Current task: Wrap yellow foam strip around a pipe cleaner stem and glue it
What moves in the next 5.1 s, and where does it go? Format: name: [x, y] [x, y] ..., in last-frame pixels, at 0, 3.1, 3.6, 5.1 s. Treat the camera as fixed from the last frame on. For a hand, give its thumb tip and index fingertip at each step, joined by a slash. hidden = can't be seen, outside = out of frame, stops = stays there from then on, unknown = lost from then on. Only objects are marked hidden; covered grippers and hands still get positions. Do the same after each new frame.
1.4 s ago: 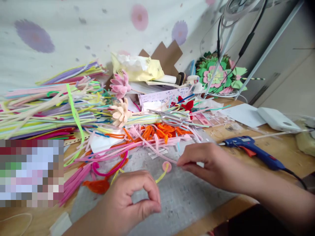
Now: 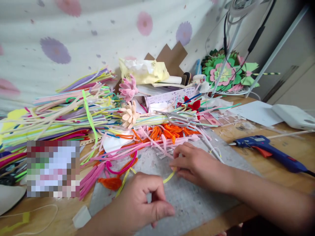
yellow foam strip: [168, 178] [154, 162] [155, 163] [156, 165]
blue hot glue gun: [262, 147] [223, 158] [212, 170] [210, 168]
left hand: [177, 206]/[161, 214] [152, 161]/[153, 169] [152, 163]/[154, 166] [152, 166]/[155, 167]
right hand: [178, 172]/[175, 173] [211, 173]/[207, 166] [201, 193]/[195, 188] [201, 189]/[197, 183]

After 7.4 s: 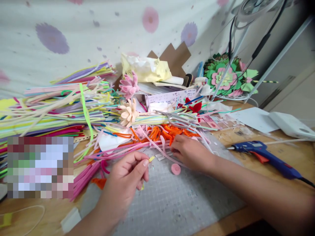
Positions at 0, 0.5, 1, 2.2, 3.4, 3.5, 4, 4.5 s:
yellow foam strip: [151, 159] [148, 160] [144, 181] [147, 185] [141, 188] [146, 193] [146, 191] [145, 190]
thin white stem: hidden hidden [161, 156] [165, 164] [159, 161] [161, 166] [160, 165] [159, 168]
thin white stem: hidden hidden [160, 158] [163, 166] hidden hidden hidden hidden
left hand: [147, 160]/[148, 164] [146, 159]/[147, 166] [151, 159]/[153, 162] [154, 163]/[158, 165] [151, 161]/[151, 167] [150, 161]/[149, 168] [149, 159]/[148, 165] [149, 158]/[147, 164]
right hand: [175, 151]/[175, 154] [175, 144]/[178, 149] [166, 157]/[173, 159] [171, 162]/[174, 166] [171, 165]/[169, 168] [171, 166]/[168, 170] [173, 170]/[170, 173] [173, 180]/[167, 177]

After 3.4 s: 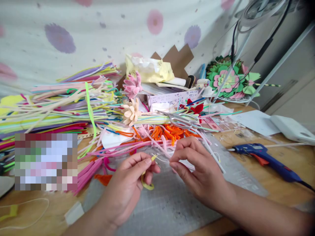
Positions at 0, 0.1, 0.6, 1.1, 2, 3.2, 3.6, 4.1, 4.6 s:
yellow foam strip: [146, 184] [151, 189] [151, 188] [150, 187] [165, 172] stops
thin white stem: [163, 160] [165, 164] [165, 163] [163, 166] hidden hidden hidden hidden [168, 184]
left hand: [155, 159]/[155, 165] [155, 159]/[154, 166] [154, 157]/[152, 163] [153, 157]/[152, 162] [162, 172]/[168, 176] [160, 172]/[163, 179] [161, 172]/[164, 181] [161, 174]/[167, 179] [160, 171]/[164, 177]
right hand: [175, 164]/[174, 167] [175, 165]/[173, 168] [177, 168]/[174, 171] [177, 178]/[172, 175] [169, 172]/[167, 173] [168, 176]/[168, 177] [167, 175]/[171, 175] [168, 172]/[164, 174] [167, 175]/[162, 174]

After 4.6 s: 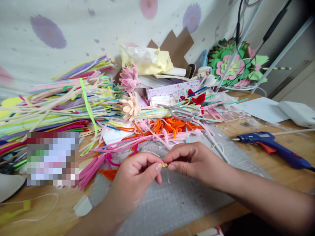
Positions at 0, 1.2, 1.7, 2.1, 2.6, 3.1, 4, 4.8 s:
yellow foam strip: [164, 165] [164, 166] [166, 166] [163, 166] [146, 176] [161, 162] [164, 162] [166, 164]
thin white stem: [168, 176] hidden hidden hidden hidden [167, 168] hidden [170, 174]
left hand: [160, 164]/[164, 169] [163, 165]/[166, 172] [162, 165]/[165, 173] [162, 164]/[166, 171] [164, 170]/[175, 167] [160, 162]/[167, 158] [159, 165]/[166, 165] [160, 167]/[165, 175]
right hand: [167, 167]/[162, 166] [168, 164]/[162, 168] [167, 167]/[165, 167] [163, 166]/[164, 166] [164, 168]/[164, 167] [164, 161]/[164, 158] [169, 158]/[162, 165] [168, 163]/[170, 166]

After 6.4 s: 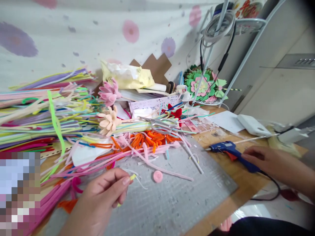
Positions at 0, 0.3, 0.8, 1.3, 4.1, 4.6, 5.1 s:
yellow foam strip: [132, 178] [133, 176] [99, 193] [122, 173] [110, 201] [110, 190] [106, 201]
thin white stem: [140, 183] [142, 182] [123, 175] [130, 177] hidden [132, 194] [132, 194]
left hand: [130, 176]/[130, 186] [132, 175]/[127, 189] [109, 164]/[106, 175] [121, 171]/[118, 183] [119, 172]/[118, 176] [115, 163]/[115, 167] [120, 166]/[119, 173]
right hand: [243, 154]/[245, 158] [219, 163]/[216, 167] [165, 173]/[161, 181] [161, 125]/[162, 124] unknown

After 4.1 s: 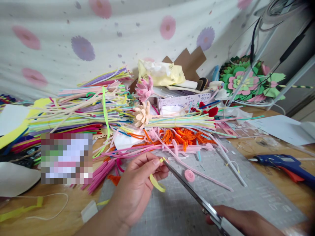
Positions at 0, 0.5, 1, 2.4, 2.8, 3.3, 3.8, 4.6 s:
yellow foam strip: [156, 184] [153, 174] [150, 182] [162, 192] [161, 191] [162, 197] [164, 205] [160, 215]
thin white stem: hidden [172, 184] [172, 184] hidden [168, 165] [171, 174] [179, 178] hidden
left hand: [161, 160]/[161, 164] [156, 152]/[156, 155] [159, 155]/[158, 161] [169, 165]/[167, 172] [168, 166]/[166, 172] [170, 164]/[166, 171] [173, 165]/[167, 175] [182, 184]/[176, 192]

